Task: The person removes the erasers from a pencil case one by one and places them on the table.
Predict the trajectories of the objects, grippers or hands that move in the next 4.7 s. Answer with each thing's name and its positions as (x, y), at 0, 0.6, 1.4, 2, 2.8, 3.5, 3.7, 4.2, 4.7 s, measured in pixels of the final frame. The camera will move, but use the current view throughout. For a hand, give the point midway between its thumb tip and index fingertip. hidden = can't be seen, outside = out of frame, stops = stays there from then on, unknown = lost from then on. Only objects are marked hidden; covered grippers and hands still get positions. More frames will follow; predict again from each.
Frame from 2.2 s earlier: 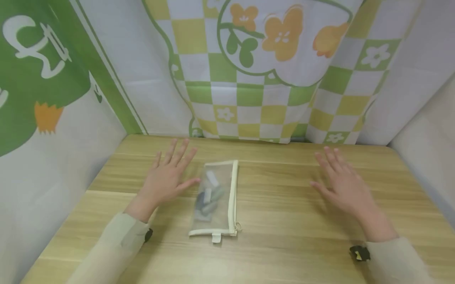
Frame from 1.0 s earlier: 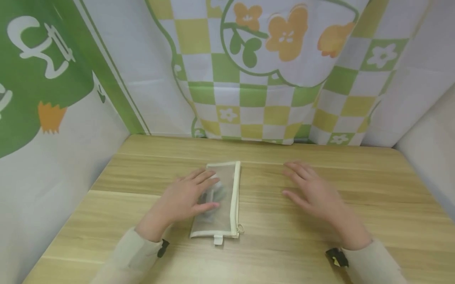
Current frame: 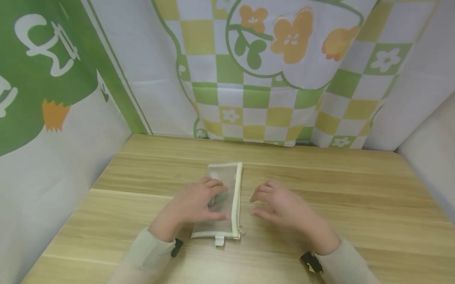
left hand: (223, 201) (220, 209) (220, 212) (220, 213) (221, 211) (219, 213) (220, 212) (224, 210) (224, 210)
right hand: (245, 206) (234, 221) (236, 233) (237, 233) (237, 228) (235, 226) (238, 224) (237, 226) (237, 220)

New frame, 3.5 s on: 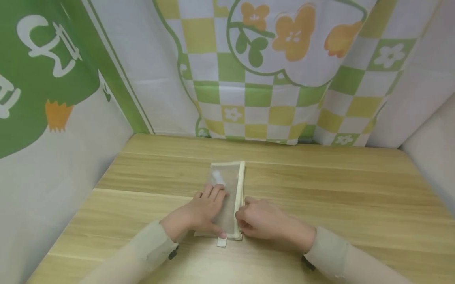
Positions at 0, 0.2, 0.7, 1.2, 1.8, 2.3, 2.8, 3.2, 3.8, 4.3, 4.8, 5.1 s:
left hand: (222, 212) (222, 211) (226, 209) (227, 208) (227, 208) (226, 208) (220, 199) stops
right hand: (237, 225) (240, 223) (240, 225) (240, 219) (240, 216) (240, 211) (243, 207) (243, 207) (242, 208) (243, 199) (244, 194) (243, 191)

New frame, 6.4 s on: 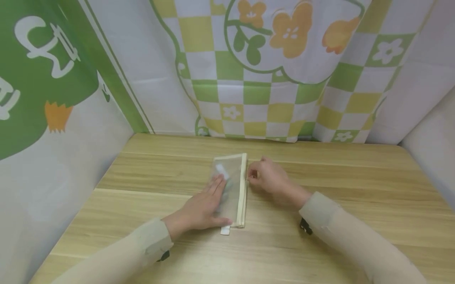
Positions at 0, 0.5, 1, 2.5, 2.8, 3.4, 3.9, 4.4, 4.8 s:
right hand: (244, 178) (243, 174) (243, 168) (244, 160) (245, 158) (244, 161) (244, 166) (243, 169) (242, 171)

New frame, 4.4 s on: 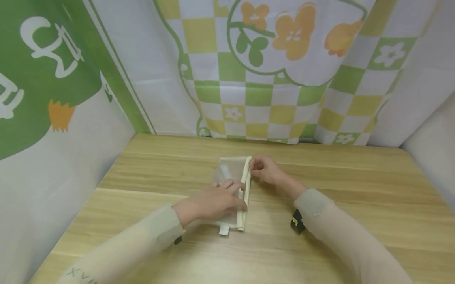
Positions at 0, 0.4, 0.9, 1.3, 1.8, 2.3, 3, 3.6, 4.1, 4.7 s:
translucent mesh pencil case: (231, 191) (230, 190) (229, 192) (228, 189) (226, 187) (224, 186) (222, 185) (222, 185) (221, 187) (221, 189)
left hand: (234, 210) (230, 210) (224, 197) (224, 190) (215, 180) (209, 174) (205, 173) (204, 172) (205, 173) (209, 178)
right hand: (244, 170) (243, 172) (241, 171) (240, 170) (239, 172) (235, 179) (235, 180) (235, 180) (234, 182) (234, 184)

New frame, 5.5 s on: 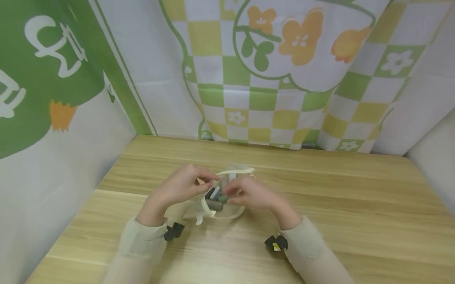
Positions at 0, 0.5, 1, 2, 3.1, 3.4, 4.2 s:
gray eraser: (215, 205) (215, 205) (215, 205) (215, 206) (218, 204) (220, 202) (230, 195)
right hand: (219, 198) (213, 200) (210, 201) (213, 203) (216, 199) (219, 198) (229, 192)

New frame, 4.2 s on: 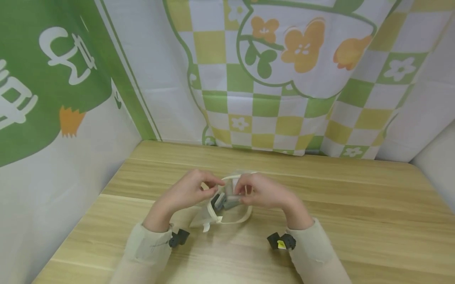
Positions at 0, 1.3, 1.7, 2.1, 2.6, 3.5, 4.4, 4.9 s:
gray eraser: (234, 199) (252, 190) (257, 189) (266, 185) (275, 185) (288, 187) (298, 187) (300, 192)
right hand: (232, 197) (250, 189) (255, 187) (263, 184) (272, 184) (285, 184) (293, 185) (294, 189)

